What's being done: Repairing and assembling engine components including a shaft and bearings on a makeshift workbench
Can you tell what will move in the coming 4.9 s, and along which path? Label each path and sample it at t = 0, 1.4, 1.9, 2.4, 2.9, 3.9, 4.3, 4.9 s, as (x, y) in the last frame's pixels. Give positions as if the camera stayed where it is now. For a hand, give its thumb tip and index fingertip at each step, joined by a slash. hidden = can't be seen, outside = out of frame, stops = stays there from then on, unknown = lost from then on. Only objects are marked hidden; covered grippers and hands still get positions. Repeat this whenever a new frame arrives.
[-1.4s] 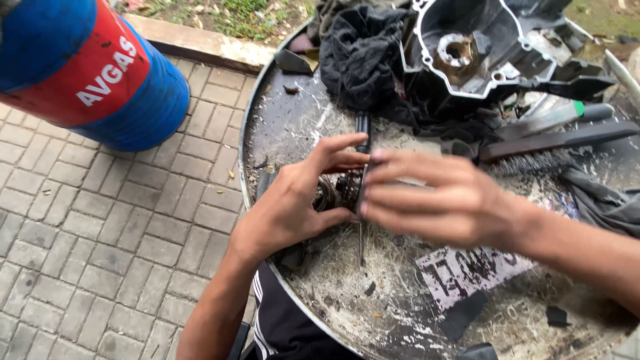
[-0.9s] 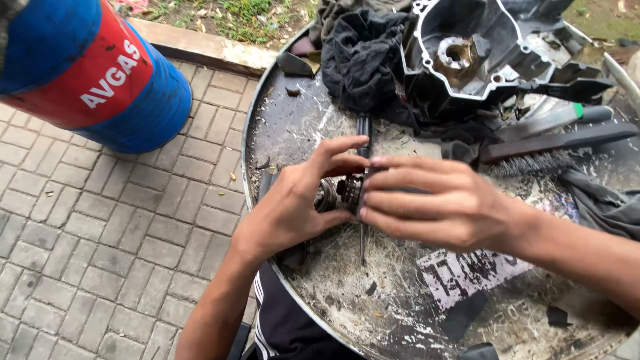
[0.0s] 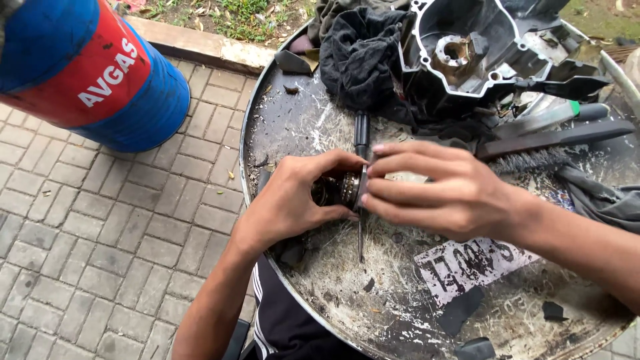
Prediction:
flat steel shaft with gear and bearings: (385, 191) (381, 192) (379, 193) (378, 193) (380, 192) (413, 194) (423, 196) (428, 197)
small folded piece of dark sandpaper: (364, 181) (369, 163) (366, 171) (365, 175) (364, 178) (395, 150) (398, 147) (398, 158)
left hand: (358, 219)/(363, 168) (355, 218)/(364, 166) (356, 219)/(363, 166) (353, 217)/(364, 164) (354, 215)/(365, 164) (361, 213)/(369, 153) (363, 214)/(369, 152) (366, 211)/(370, 157)
right hand: (372, 205)/(364, 204) (368, 182)/(364, 178) (366, 182)/(367, 181) (364, 188)/(364, 191) (366, 196)/(366, 193) (405, 159)/(394, 159) (420, 133)/(402, 144) (411, 154)/(399, 154)

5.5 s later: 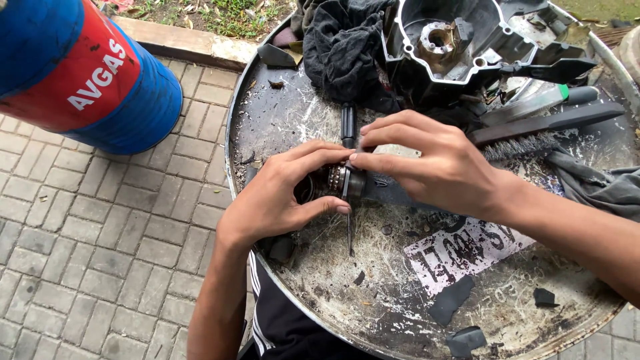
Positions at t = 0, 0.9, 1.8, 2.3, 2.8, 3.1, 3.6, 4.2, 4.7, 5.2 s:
small folded piece of dark sandpaper: (355, 157) (353, 157) (350, 191) (351, 189) (380, 132) (384, 140) hidden hidden hidden (395, 202)
left hand: (351, 209)/(355, 156) (350, 207)/(353, 160) (339, 201)/(354, 158) (344, 201)/(356, 157) (353, 193)/(353, 163) (356, 182)/(353, 163) (360, 166)/(353, 160) (355, 156)/(334, 163) (339, 216)/(358, 148) (339, 214)/(356, 141)
right hand: (382, 154)/(354, 157) (366, 167)/(353, 164) (370, 199)/(346, 194) (374, 191)/(350, 190) (393, 135)/(387, 126) (398, 145)/(389, 133) (384, 207)/(374, 173) (384, 212)/(379, 174) (382, 209)/(379, 172) (384, 210)/(384, 160)

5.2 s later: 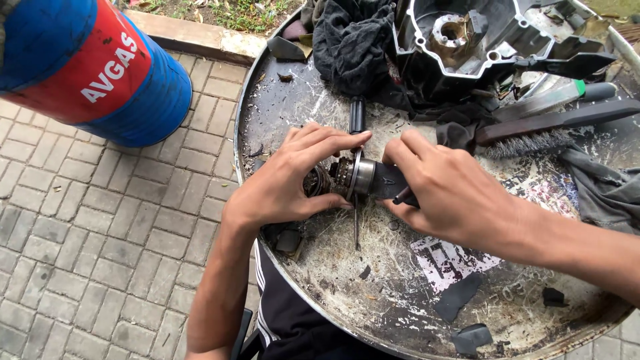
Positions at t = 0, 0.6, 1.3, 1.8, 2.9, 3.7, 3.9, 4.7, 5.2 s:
flat steel shaft with gear and bearings: (391, 182) (409, 187) (387, 186) stops
small folded piece of dark sandpaper: (402, 196) (369, 137) (358, 149) (355, 154) (359, 148) (355, 161) (357, 148) (356, 161) (359, 151)
left hand: (346, 207)/(364, 133) (351, 208)/(355, 144) (351, 208)/(360, 143) (349, 207)/(358, 142) (347, 206)/(359, 144) (351, 205)/(360, 138) (353, 214)/(363, 138) stops
right hand: (390, 204)/(391, 154) (372, 149)/(364, 130) (377, 162)/(357, 159) (372, 166)/(356, 162) (371, 156)/(362, 152) (358, 179)/(354, 170) (373, 153)/(355, 156) (366, 168)/(356, 162) (363, 166)/(358, 159)

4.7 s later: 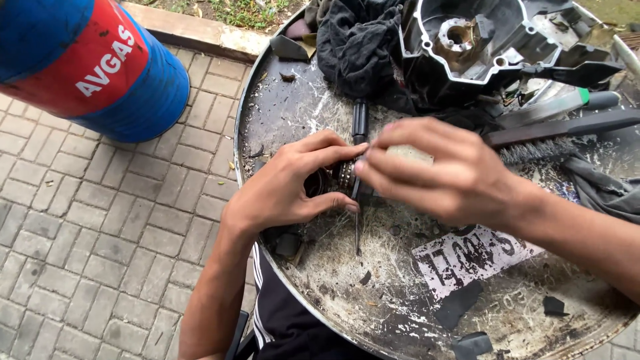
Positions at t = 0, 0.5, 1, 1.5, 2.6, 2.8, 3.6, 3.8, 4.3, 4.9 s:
flat steel shaft with gear and bearings: (386, 190) (388, 190) (388, 193) (392, 195) (394, 184) (396, 186) (386, 185) (397, 180) (390, 182) (406, 187)
small folded piece of dark sandpaper: (361, 165) (365, 155) (363, 160) (365, 162) (360, 179) (361, 179) (362, 176) (364, 174) (363, 175) (382, 135)
right hand: (370, 172)/(361, 167) (368, 171)/(364, 163) (376, 173)/(361, 169) (373, 170)/(364, 166) (361, 207)/(357, 204) (359, 208)/(356, 208) (364, 184)/(361, 184) (363, 195)/(356, 193) (362, 187)/(355, 190) (388, 142)/(375, 144)

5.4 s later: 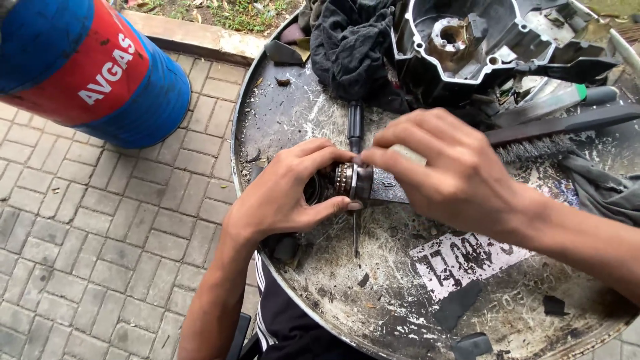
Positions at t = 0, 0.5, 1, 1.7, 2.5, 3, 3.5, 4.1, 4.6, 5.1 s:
flat steel shaft with gear and bearings: (391, 187) (388, 191) (387, 188) (390, 188) (385, 191) (380, 187) (372, 189) (384, 189) (386, 187) (426, 192)
small folded piece of dark sandpaper: (360, 161) (354, 168) (356, 175) (352, 179) (356, 162) (352, 167) (351, 165) (347, 189) (350, 186) (409, 120)
left hand: (360, 206)/(359, 164) (356, 206)/(357, 163) (356, 208)/(359, 161) (354, 205)/(359, 159) (352, 214)/(357, 156) (354, 223)/(354, 163) (352, 224)/(348, 119) (344, 214)/(348, 123) (349, 208)/(343, 129) (374, 162)/(382, 136)
right hand: (387, 153)/(369, 155) (372, 164)/(355, 170) (378, 168)/(354, 181) (371, 184)/(354, 186) (365, 169)/(354, 170) (356, 175)/(351, 175) (358, 183)/(349, 182) (350, 218)/(346, 216) (353, 218)/(350, 216) (423, 106)/(411, 109)

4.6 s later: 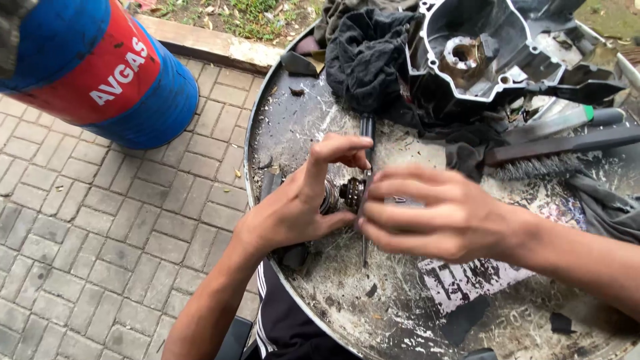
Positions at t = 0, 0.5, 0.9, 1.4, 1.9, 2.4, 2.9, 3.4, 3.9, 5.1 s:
flat steel shaft with gear and bearings: (399, 200) (440, 207) (426, 201) (403, 199) (417, 202) (413, 211) (412, 210) (409, 208) (414, 208) (438, 206)
small folded piece of dark sandpaper: (364, 197) (426, 136) (435, 206) (410, 213) (426, 198) (395, 196) (399, 189) (400, 190) (401, 187) (417, 183)
left hand: (360, 218)/(361, 141) (390, 174)/(398, 150) (401, 185)/(409, 176) (392, 189)/(391, 185) (395, 197)/(393, 190) (388, 178)/(390, 179) (390, 174)/(390, 179) (390, 180)/(391, 181) (380, 189)/(385, 179) (375, 193)/(373, 177)
right hand: (366, 229)/(363, 227) (440, 123)/(429, 125) (470, 197)/(446, 203) (427, 227)/(413, 220) (444, 191)/(421, 196) (417, 199)/(399, 202) (420, 192)/(410, 194) (416, 186)/(411, 193) (427, 180)/(408, 193) (433, 171)/(423, 176)

